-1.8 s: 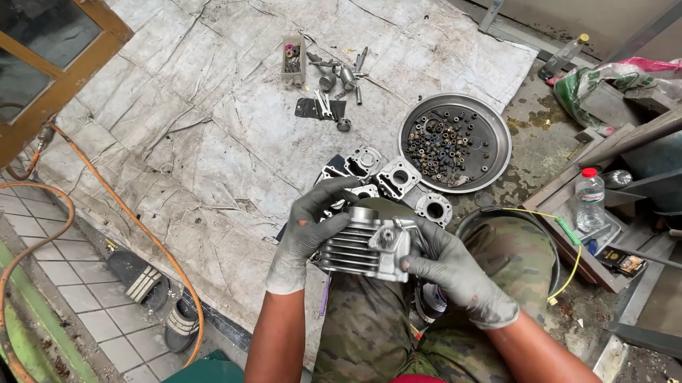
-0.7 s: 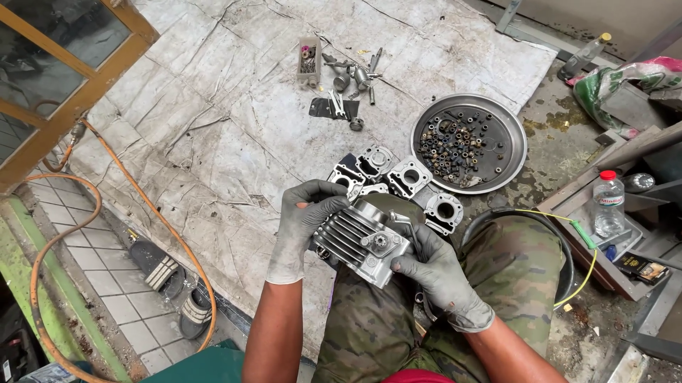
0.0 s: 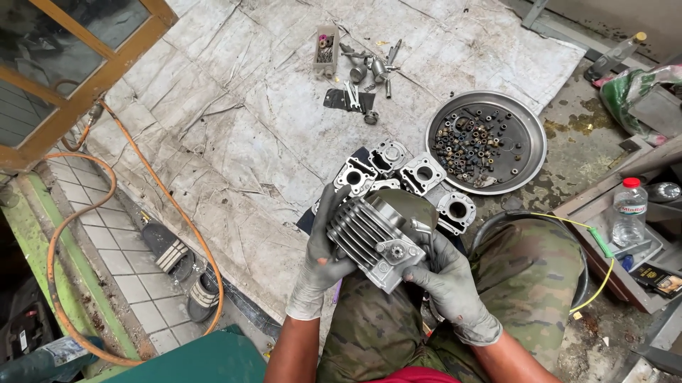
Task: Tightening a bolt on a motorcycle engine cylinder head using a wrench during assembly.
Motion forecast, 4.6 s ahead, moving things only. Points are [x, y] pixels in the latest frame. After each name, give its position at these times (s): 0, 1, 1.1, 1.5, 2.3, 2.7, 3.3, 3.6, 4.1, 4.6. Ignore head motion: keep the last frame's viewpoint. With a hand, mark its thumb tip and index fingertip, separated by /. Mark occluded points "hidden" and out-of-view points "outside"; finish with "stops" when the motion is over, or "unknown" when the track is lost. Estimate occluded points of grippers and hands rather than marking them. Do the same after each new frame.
finned silver engine cylinder: [374, 240] [401, 224] [401, 224] [395, 220] [380, 209] [383, 214] [378, 211] [381, 209] [384, 213] [390, 216]
offset ring wrench: [424, 255] [434, 262] [433, 264] [452, 261] [505, 253] [511, 230] [504, 237] [459, 245] [513, 224] [512, 195]
left hand: [366, 260]/[331, 187] [368, 225]/[346, 179] [367, 233]/[339, 204] [421, 286]/[360, 196] [410, 244]/[344, 186] [412, 243]/[350, 193] [404, 242]/[344, 196] [409, 238]/[346, 194] [412, 240]/[349, 195] [420, 247]/[361, 202]
right hand: [404, 279]/[408, 230] [419, 269]/[426, 238] [419, 268]/[426, 237] [411, 264]/[417, 235] [477, 255]/[466, 244] [469, 239]/[462, 232] [453, 237]/[447, 232] [459, 250]/[447, 242] [473, 242]/[452, 224] [505, 240]/[445, 219]

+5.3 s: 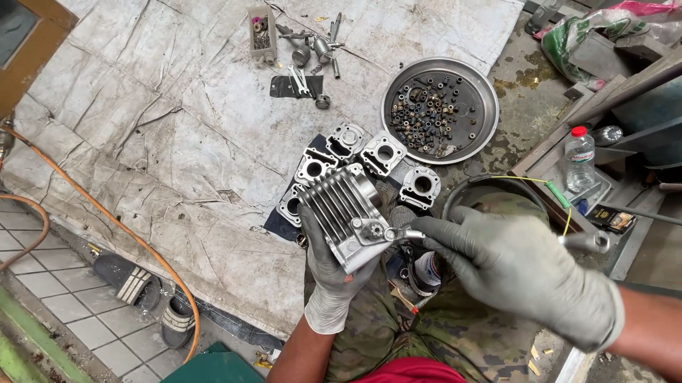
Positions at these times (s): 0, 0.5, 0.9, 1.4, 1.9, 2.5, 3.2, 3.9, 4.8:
finned silver engine cylinder: [347, 219] [347, 216] [350, 218] [353, 221] [348, 217] [352, 218] [357, 220] [354, 226] [351, 233]
offset ring wrench: [496, 238] [468, 246] [485, 202] [467, 177] [492, 228] [540, 217] [477, 185] [479, 200] [449, 203]
left hand: [387, 242]/[314, 218] [384, 239]/[313, 218] [386, 239]/[317, 215] [388, 247]/[321, 217] [390, 240]/[322, 217] [386, 242]/[323, 218] [393, 240]/[345, 221] [391, 252]/[322, 217] [386, 267]/[320, 223]
right hand: [451, 251]/[418, 224] [446, 253]/[434, 236] [449, 233]/[427, 223] [436, 222]/[419, 221] [439, 243]/[420, 231] [490, 226]/[480, 207] [439, 233]/[413, 226] [445, 245]/[413, 224] [412, 254]/[405, 248]

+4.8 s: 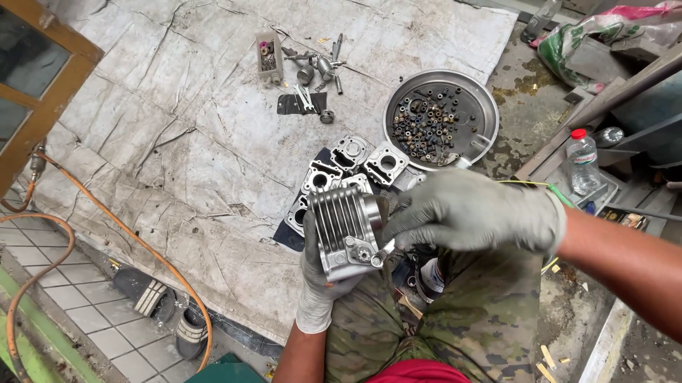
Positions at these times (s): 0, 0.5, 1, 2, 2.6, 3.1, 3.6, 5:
offset ring wrench: [432, 199] [474, 261] [464, 231] [438, 210] [475, 251] [444, 201] [461, 237] [405, 193]
left hand: [380, 265]/[314, 222] [375, 250]/[310, 221] [370, 251]/[302, 220] [380, 265]/[315, 216] [380, 251]/[316, 219] [385, 261]/[323, 219] [372, 258]/[309, 223] [376, 271]/[312, 219]
right hand: [397, 247]/[393, 243] [435, 271]/[421, 245] [421, 254]/[392, 231] [406, 247]/[391, 237] [427, 268]/[409, 236] [426, 239]/[392, 231] [435, 268]/[394, 242] [411, 233]/[381, 236]

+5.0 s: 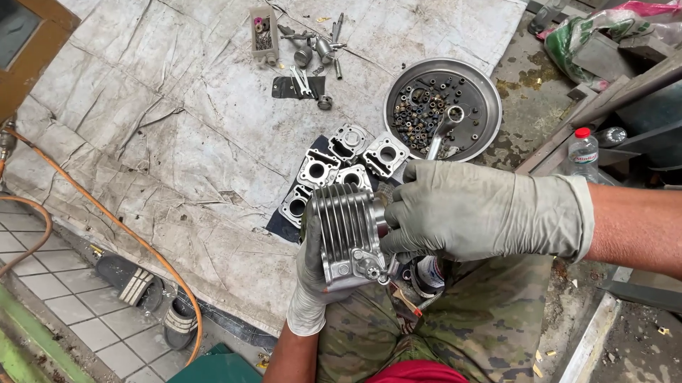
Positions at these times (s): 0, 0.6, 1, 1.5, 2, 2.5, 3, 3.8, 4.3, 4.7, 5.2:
finned silver engine cylinder: [348, 236] [336, 225] [341, 226] [343, 226] [342, 225] [342, 224] [353, 231] [341, 227] [342, 226] [344, 224] [341, 219]
offset ring wrench: [420, 194] [438, 227] [473, 242] [457, 255] [475, 235] [480, 253] [451, 200] [470, 248] [455, 221] [464, 204] [473, 226]
left hand: [383, 273]/[320, 221] [371, 253]/[297, 218] [373, 255]/[305, 219] [381, 254]/[305, 216] [381, 256]/[310, 218] [379, 253]/[311, 222] [390, 263]/[326, 220] [383, 263]/[316, 223] [378, 257]/[307, 219] [378, 251]/[305, 217] [373, 242]/[305, 210]
right hand: [425, 237]/[392, 239] [437, 240]/[425, 208] [463, 233]/[443, 222] [458, 265]/[435, 246] [448, 252]/[433, 239] [448, 269]/[421, 237] [459, 229]/[405, 229] [437, 255]/[413, 235] [449, 237]/[404, 226] [436, 236]/[409, 224] [443, 258]/[404, 237]

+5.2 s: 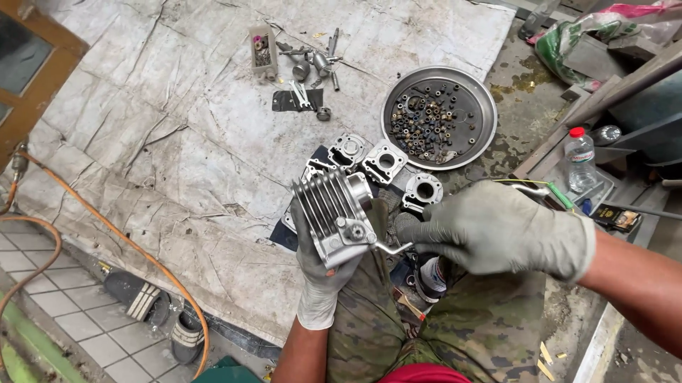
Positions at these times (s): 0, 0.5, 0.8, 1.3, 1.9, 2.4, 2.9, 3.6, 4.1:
offset ring wrench: [460, 218] [464, 208] [459, 202] [469, 214] [433, 181] [461, 219] [464, 245] [446, 253] [481, 219]
left hand: [367, 239]/[300, 209] [375, 242]/[302, 209] [374, 240]/[306, 206] [374, 240]/[302, 209] [383, 256]/[317, 213] [375, 239]/[305, 204] [371, 237]/[301, 207] [365, 243]/[298, 210] [372, 242]/[299, 210]
right hand: [433, 250]/[395, 232] [440, 234]/[419, 222] [422, 233]/[406, 222] [417, 237]/[407, 231] [394, 235]/[389, 233] [408, 240]/[409, 238] [414, 248]/[408, 238] [405, 267]/[394, 258] [428, 230]/[426, 214]

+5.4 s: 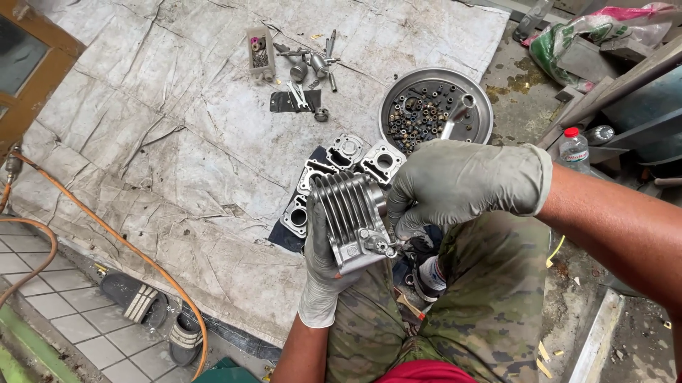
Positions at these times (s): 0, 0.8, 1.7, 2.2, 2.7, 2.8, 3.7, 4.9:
finned silver engine cylinder: [353, 221] [320, 220] [341, 235] [356, 224] [344, 221] [342, 222] [339, 223] [347, 221]
offset ring wrench: [430, 174] [421, 279] [407, 302] [410, 301] [410, 286] [417, 286] [423, 291] [479, 228]
left hand: [388, 252]/[323, 210] [358, 247]/[287, 222] [376, 262]/[300, 229] [390, 251]/[319, 215] [373, 250]/[305, 213] [370, 250]/[302, 211] [374, 248]/[299, 213] [378, 242]/[308, 216]
right hand: [409, 232]/[398, 224] [409, 272]/[396, 261] [386, 295]/[377, 287] [391, 281]/[379, 276] [401, 275]/[389, 273] [406, 269]/[391, 266] [405, 284]/[398, 266] [439, 251]/[399, 229]

